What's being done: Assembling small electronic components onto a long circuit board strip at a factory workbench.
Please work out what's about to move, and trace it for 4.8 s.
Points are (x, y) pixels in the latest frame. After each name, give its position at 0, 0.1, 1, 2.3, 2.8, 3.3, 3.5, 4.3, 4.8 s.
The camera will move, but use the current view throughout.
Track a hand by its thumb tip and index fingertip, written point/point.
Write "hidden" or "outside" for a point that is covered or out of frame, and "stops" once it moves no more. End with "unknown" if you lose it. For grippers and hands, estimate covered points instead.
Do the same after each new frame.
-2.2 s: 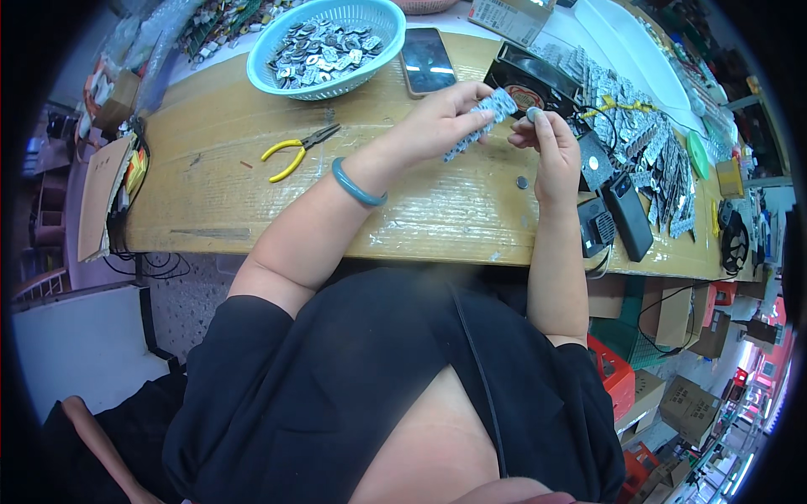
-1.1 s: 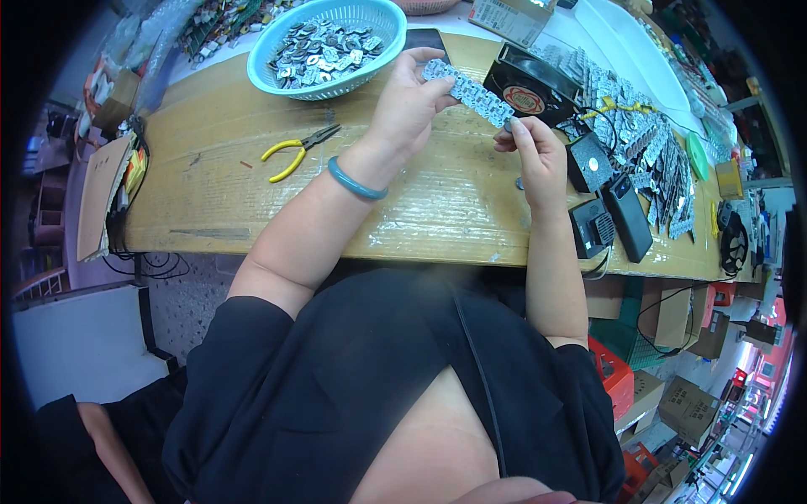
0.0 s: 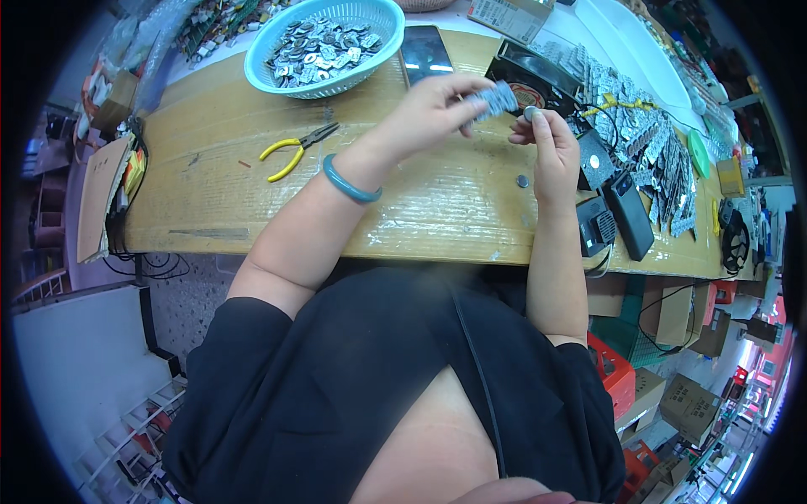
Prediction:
long circuit board strip: (489, 103) (495, 124) (484, 133) (486, 115) (479, 109) (478, 105) (492, 129) (480, 120) (479, 131)
silver coin cell battery: (531, 113) (525, 114) (510, 127) hidden hidden hidden hidden (525, 124) (510, 127)
left hand: (482, 101)/(493, 89) (491, 124)/(505, 109) (483, 134)/(487, 131) (493, 120)/(492, 116) (488, 113)/(486, 105) (498, 131)/(497, 101) (506, 146)/(510, 111) (488, 134)/(486, 100) (486, 146)/(495, 116)
right hand: (536, 116)/(518, 116) (533, 116)/(516, 118) (512, 125)/(502, 140) (524, 117)/(511, 129) (526, 118)/(511, 127) (528, 118)/(513, 129) (514, 123)/(495, 126) (533, 123)/(518, 136) (515, 127)/(504, 145)

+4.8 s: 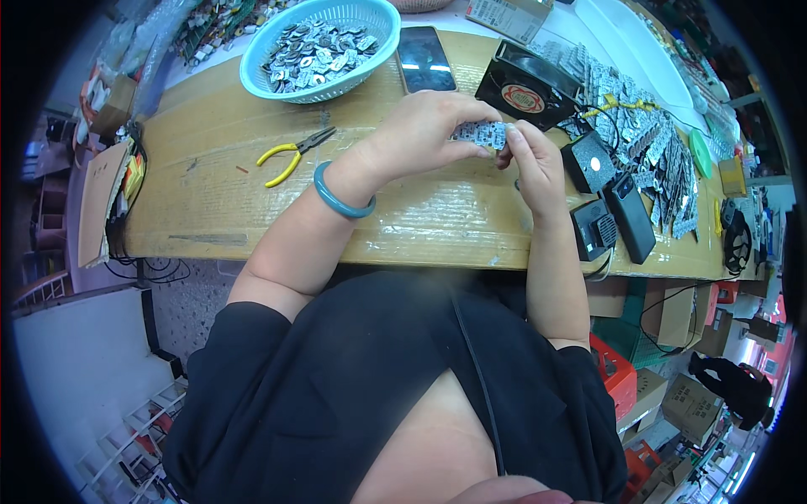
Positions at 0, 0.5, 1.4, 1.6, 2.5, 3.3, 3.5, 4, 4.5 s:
long circuit board strip: (478, 135) (473, 128) (486, 119) (485, 116) (474, 109) (475, 118) (470, 121) (475, 127) (483, 119)
silver coin cell battery: (509, 130) hidden hidden hidden (533, 119) (515, 127) (504, 133) (504, 131) hidden
left hand: (485, 151)/(494, 119) (487, 142)/(488, 126) (483, 124)/(490, 114) (481, 121)/(487, 111) (472, 115)/(467, 104) (488, 125)/(493, 116) (479, 131)/(484, 124) (487, 135)/(487, 126) (501, 132)/(499, 121)
right hand: (514, 131)/(504, 148) (511, 131)/(497, 145) (525, 120)/(509, 130) (525, 120)/(510, 130) (543, 118)/(523, 121) (521, 126)/(505, 138) (511, 132)/(499, 146) (504, 132)/(496, 146) (530, 120)/(512, 134)

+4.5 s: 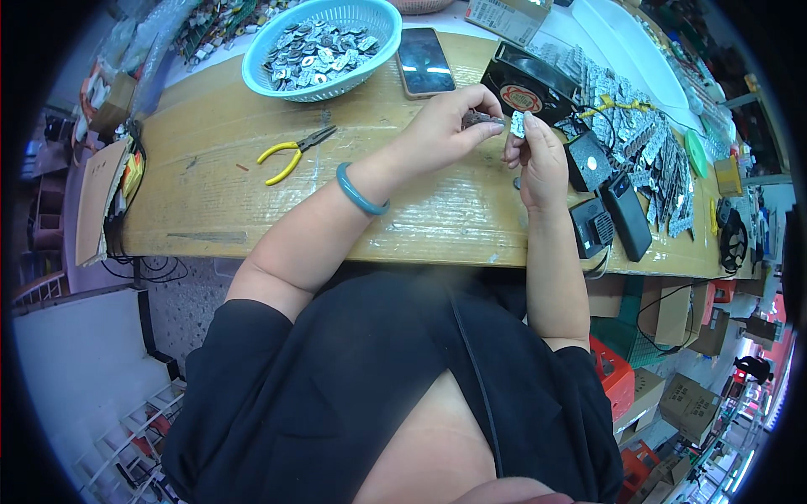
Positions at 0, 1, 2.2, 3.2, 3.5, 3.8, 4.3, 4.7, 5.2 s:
long circuit board strip: (483, 118) (484, 121) (466, 99) (481, 122) (493, 118) (505, 123) (497, 118) stops
left hand: (501, 131)/(498, 121) (496, 129)/(492, 118) (477, 97)/(473, 93) (500, 125)/(498, 122) (491, 117)/(491, 113) (497, 120)/(502, 119) (498, 124)/(496, 117) stops
right hand: (529, 119)/(511, 133) (523, 121)/(507, 135) (531, 123)/(513, 133) (508, 129)/(496, 142) (522, 124)/(503, 135) (537, 122)/(516, 130) (534, 119)/(516, 131) stops

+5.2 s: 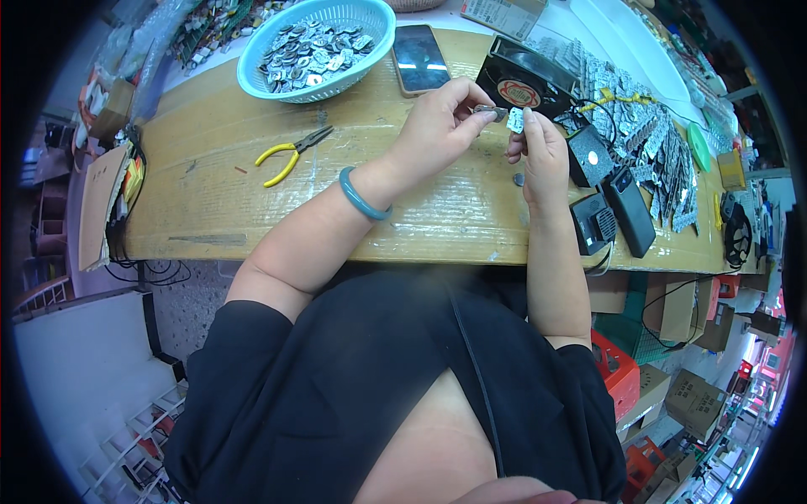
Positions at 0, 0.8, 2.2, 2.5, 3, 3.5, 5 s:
long circuit board strip: (490, 112) (489, 112) (489, 107) (491, 116) (484, 110) (370, 40) (493, 122)
left hand: (492, 118)/(489, 111) (492, 118)/(488, 112) (491, 114)/(487, 107) (493, 120)/(491, 113) (481, 109)/(492, 104) (401, 41)/(390, 35) (493, 119)/(500, 109)
right hand: (528, 114)/(511, 125) (523, 115)/(507, 126) (528, 114)/(511, 128) (530, 114)/(512, 126) (543, 111)/(526, 122) (562, 117)/(543, 119) (522, 119)/(502, 132)

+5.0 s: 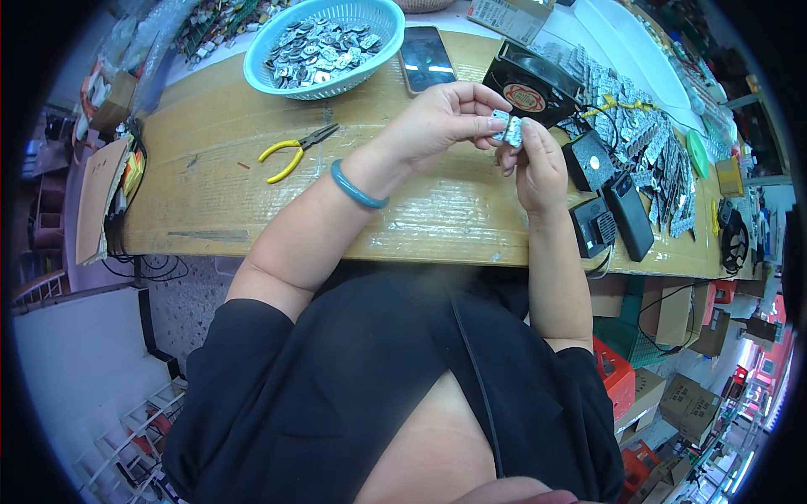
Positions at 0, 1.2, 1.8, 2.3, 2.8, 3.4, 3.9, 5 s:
long circuit board strip: (501, 125) (505, 123) (503, 124) (501, 124) (499, 125) (511, 130) (520, 119) (511, 120)
silver coin cell battery: hidden hidden hidden (529, 122) (512, 124) hidden hidden hidden
left hand: (500, 122)/(508, 112) (500, 129)/(506, 116) (503, 133)/(510, 126) (406, 46)/(406, 36) (497, 122)/(503, 112) (502, 119)/(513, 115) (503, 115)/(512, 104) (500, 129)/(500, 116)

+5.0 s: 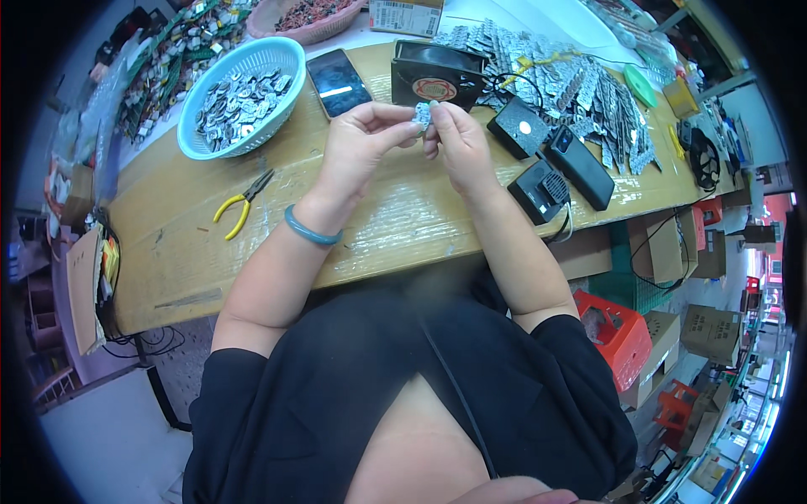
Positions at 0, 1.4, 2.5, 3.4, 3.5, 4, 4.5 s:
silver coin cell battery: hidden hidden (435, 111) (433, 114) (445, 104) (441, 107) (419, 129)
long circuit board strip: hidden (523, 54) (406, 122) (386, 103) (384, 102) (384, 101) (397, 137)
left hand: (413, 127)/(411, 114) (389, 104)/(391, 80) (417, 133)/(420, 101) (361, 84)/(371, 85) (359, 84)/(373, 86) (354, 83)/(368, 85) (419, 155)/(407, 154)
right hand: (435, 110)/(422, 125) (532, 97)/(526, 101) (441, 105)/(428, 118) (441, 105)/(426, 112) (451, 100)/(435, 110) (450, 100)/(436, 111) (426, 118)/(423, 129)

